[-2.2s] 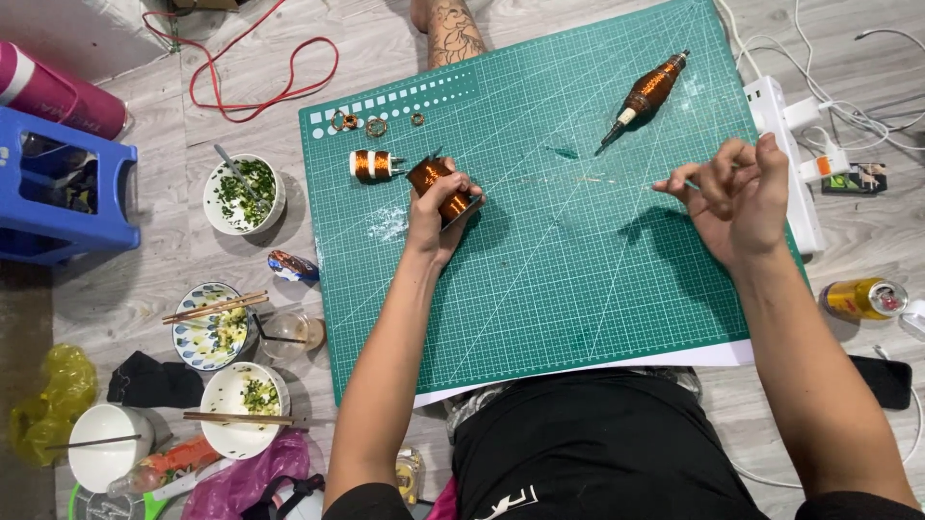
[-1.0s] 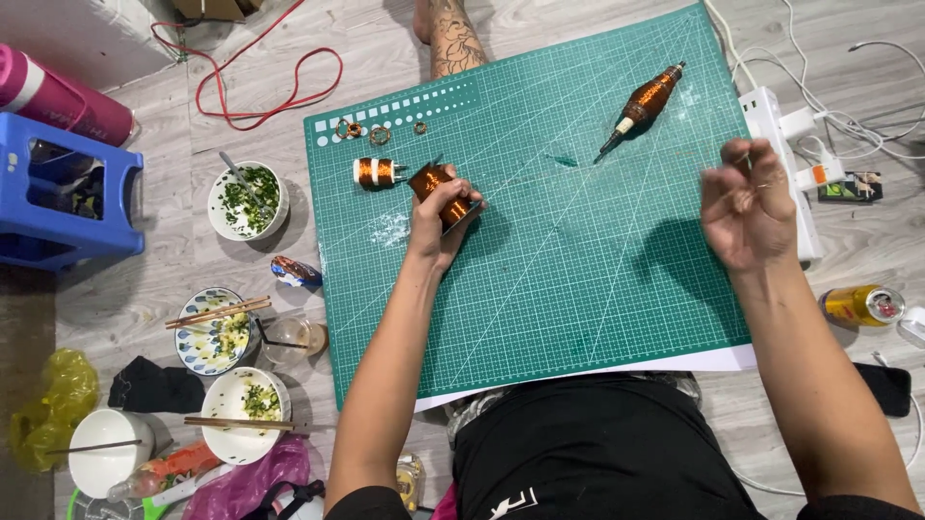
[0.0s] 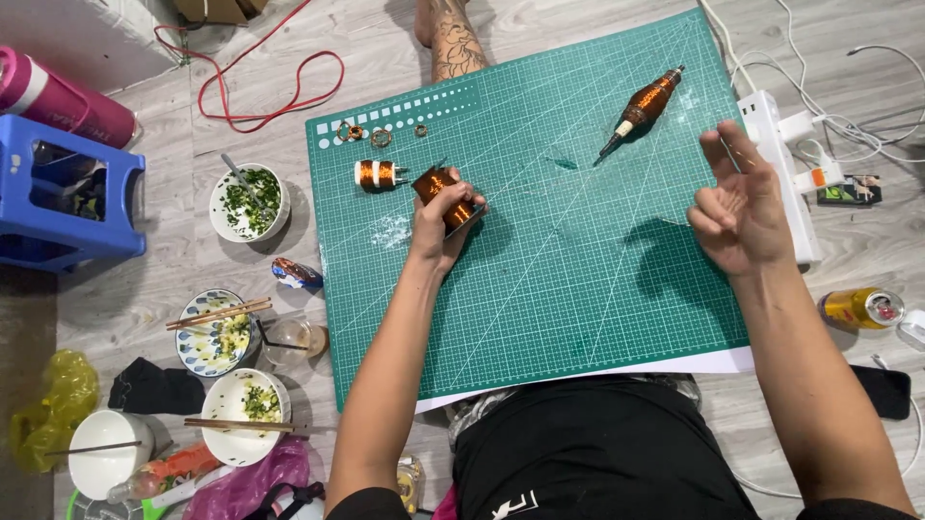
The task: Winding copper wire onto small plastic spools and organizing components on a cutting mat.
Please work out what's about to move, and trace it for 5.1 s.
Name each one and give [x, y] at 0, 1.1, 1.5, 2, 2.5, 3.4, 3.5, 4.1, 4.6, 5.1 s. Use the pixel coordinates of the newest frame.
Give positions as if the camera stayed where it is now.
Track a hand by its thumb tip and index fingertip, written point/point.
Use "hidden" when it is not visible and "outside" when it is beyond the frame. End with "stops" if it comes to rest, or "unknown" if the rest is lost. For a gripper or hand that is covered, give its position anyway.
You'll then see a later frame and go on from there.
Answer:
blue spool of copper wire: [447, 201] [446, 201] [458, 213] [475, 231] [388, 206] [161, 234] [157, 236] [251, 257] [501, 257] [496, 230]
left hand: [464, 188]/[458, 174] [462, 189]/[456, 176] [486, 213]/[481, 197] [507, 239]/[499, 221] [411, 204]/[401, 186] [179, 218]/[150, 202] [174, 220]/[146, 207] [296, 273]/[236, 213] [524, 294]/[515, 273] [521, 256]/[515, 234]
right hand: [769, 172]/[732, 124] [701, 163]/[722, 144] [689, 184]/[686, 169] [548, 225]/[537, 215] [683, 191]/[685, 173] [859, 100]/[832, 118] [862, 97]/[835, 120] [732, 237]/[711, 223] [556, 276]/[522, 204] [571, 275]/[556, 275]

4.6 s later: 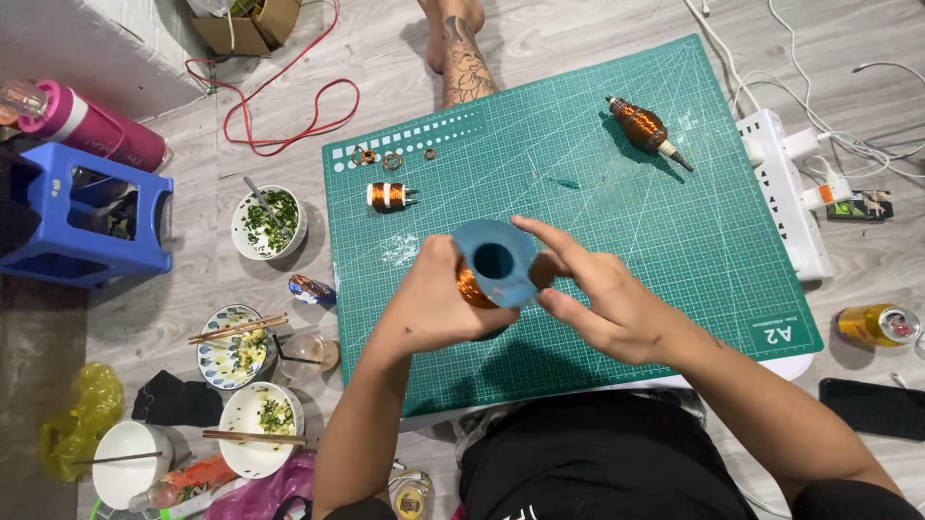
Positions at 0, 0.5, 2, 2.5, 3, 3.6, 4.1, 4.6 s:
blue spool of copper wire: [493, 270] [494, 245] [552, 284] [506, 243] [506, 246] [509, 247] [509, 252] [493, 241]
left hand: [515, 306]/[507, 285] [518, 270]/[513, 248] [548, 301]/[556, 259] [534, 254]/[523, 237] [532, 254]/[525, 240] [542, 257]/[524, 246] [540, 261]/[513, 253] [529, 243]/[508, 247]
right hand: [544, 288]/[513, 220] [566, 288]/[552, 288] [574, 245]/[555, 255] [558, 221]/[545, 223] [551, 235]/[537, 230] [543, 229]/[541, 227] [542, 229]/[536, 236] [540, 246]/[535, 236]

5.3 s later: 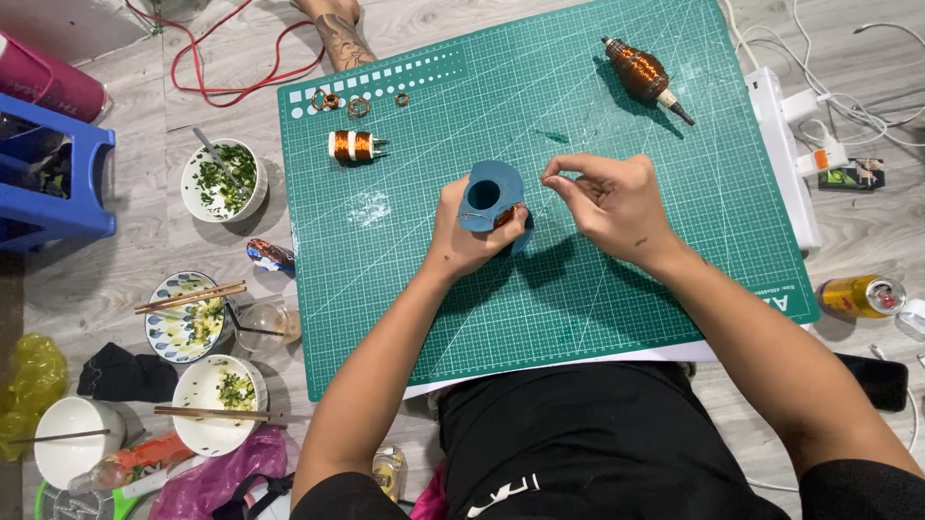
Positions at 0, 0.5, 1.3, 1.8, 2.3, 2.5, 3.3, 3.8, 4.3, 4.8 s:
blue spool of copper wire: [493, 202] [495, 211] [495, 215] [502, 219] [504, 214] [505, 214] [506, 213] [510, 217] [510, 223] [502, 212]
left hand: [528, 211]/[509, 208] [531, 228]/[507, 214] [530, 229]/[507, 223] [542, 231]/[534, 220] [536, 231]/[524, 223] [535, 234]/[524, 224] [542, 231]/[530, 225] [548, 246]/[526, 227] [538, 235]/[530, 222] [535, 229]/[526, 225]
right hand: [557, 176]/[543, 175] [565, 168]/[549, 196] [542, 211]/[545, 208] [542, 203]/[545, 204] [551, 217]/[551, 219] [550, 223]/[553, 221] [544, 204]/[547, 203] [560, 224]/[558, 228] [542, 211]/[543, 205] [553, 194]/[546, 203]

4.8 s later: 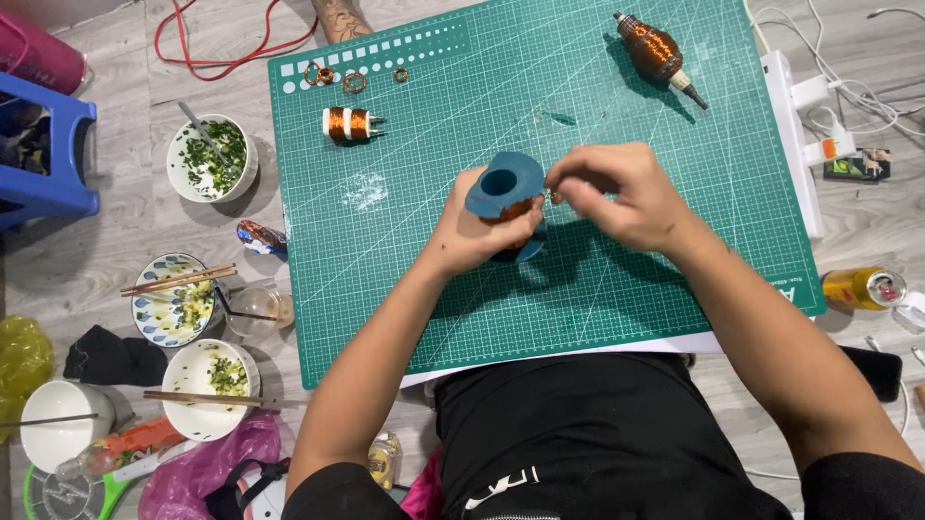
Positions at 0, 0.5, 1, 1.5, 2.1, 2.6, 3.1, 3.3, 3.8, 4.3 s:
blue spool of copper wire: [507, 198] [517, 199] [514, 211] [504, 196] [496, 190] [501, 210] [495, 191] [495, 192] [477, 179] [473, 173]
left hand: [541, 216]/[532, 212] [556, 237]/[535, 213] [548, 220]/[543, 205] [542, 202]/[534, 185] [538, 190]/[529, 184] [539, 215]/[515, 197] [538, 206]/[511, 188] [537, 202]/[509, 183] [515, 177]/[512, 167] [516, 177]/[514, 166]
right hand: [562, 179]/[554, 189] [566, 206]/[563, 207] [554, 197]/[561, 191] [602, 292]/[589, 263] [639, 407]/[613, 407] [570, 160]/[555, 149] [544, 189]/[536, 175] [543, 180]/[538, 172] [543, 178]/[531, 175] [543, 170]/[543, 171]

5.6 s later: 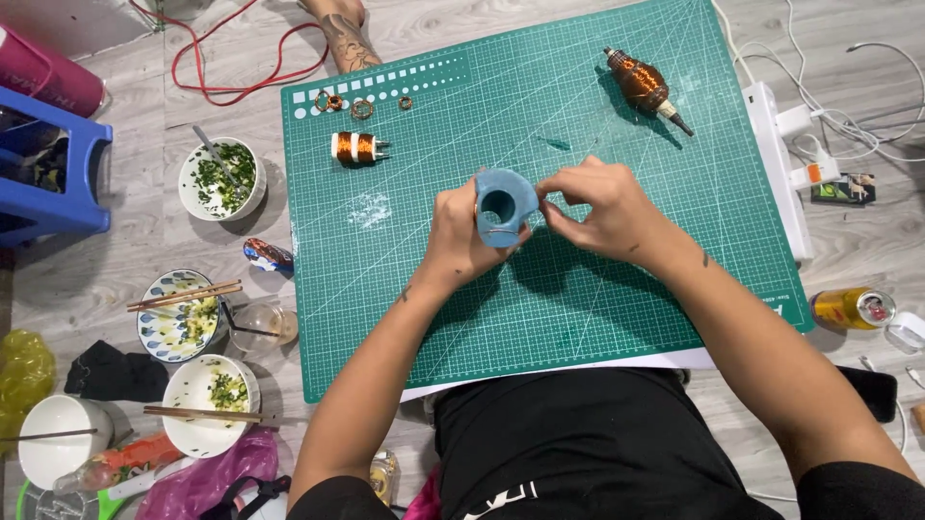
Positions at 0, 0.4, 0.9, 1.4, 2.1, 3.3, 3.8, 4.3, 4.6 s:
blue spool of copper wire: [502, 207] [495, 202] [501, 211] [496, 215] [477, 198] [486, 206] [502, 219] [496, 219] [492, 207]
left hand: [535, 221]/[505, 208] [526, 215]/[497, 206] [539, 226]/[509, 210] [529, 227]/[507, 215] [514, 201]/[488, 193] [520, 211]/[497, 205] [532, 221]/[511, 203] [535, 230]/[513, 210] [530, 212]/[503, 197]

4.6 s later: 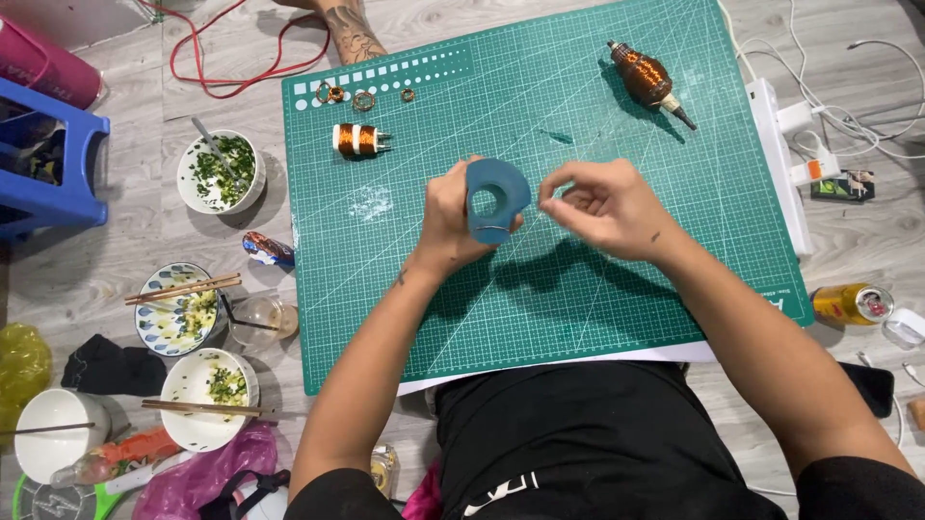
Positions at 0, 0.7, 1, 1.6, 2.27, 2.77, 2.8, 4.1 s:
blue spool of copper wire: [493, 199] [483, 194] [479, 190] [481, 198] [442, 176] [506, 204] [504, 202] [461, 194]
left hand: [531, 205]/[504, 190] [515, 206]/[500, 185] [511, 203]/[489, 197] [511, 220]/[498, 208] [472, 186]/[466, 178] [523, 229]/[506, 216] [524, 229]/[506, 216] [492, 216]/[483, 193]
right hand: [550, 203]/[538, 203] [567, 201]/[565, 171] [534, 205]/[527, 195] [531, 217]/[524, 210] [548, 224]/[536, 206] [535, 213]/[514, 182] [539, 212]/[517, 183] [528, 207]/[524, 216]

